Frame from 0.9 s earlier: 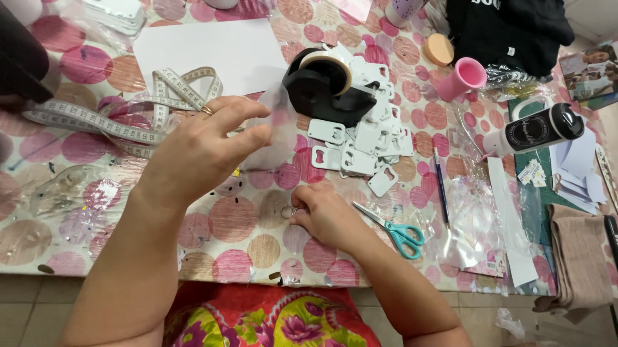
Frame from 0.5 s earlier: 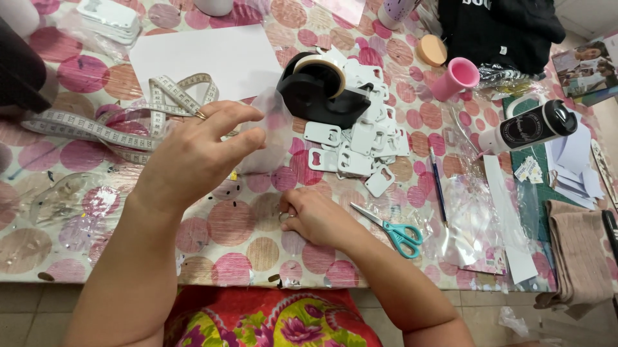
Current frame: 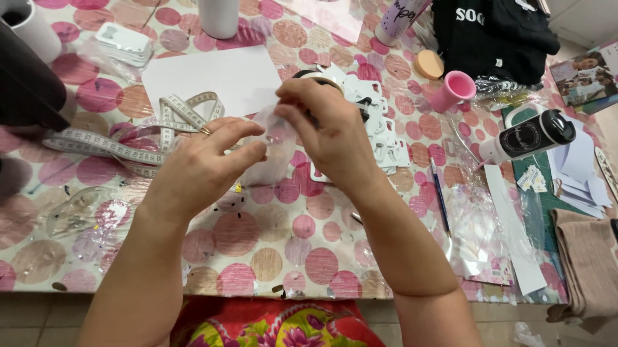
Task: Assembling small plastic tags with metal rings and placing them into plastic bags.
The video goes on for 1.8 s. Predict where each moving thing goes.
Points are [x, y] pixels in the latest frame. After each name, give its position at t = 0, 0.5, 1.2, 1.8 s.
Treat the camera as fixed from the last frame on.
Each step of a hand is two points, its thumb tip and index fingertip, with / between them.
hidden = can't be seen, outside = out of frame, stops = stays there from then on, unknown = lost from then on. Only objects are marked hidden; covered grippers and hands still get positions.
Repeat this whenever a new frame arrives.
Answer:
translucent plastic bag of metal rings: [270, 147] [260, 149] [427, 146] [465, 132]
left hand: [247, 153]/[257, 146] [271, 158]/[262, 118] [312, 203]/[321, 176] [316, 192]/[323, 173]
right hand: [280, 114]/[281, 99] [268, 165]/[270, 156] [435, 136]/[435, 143] [503, 115]/[525, 104]

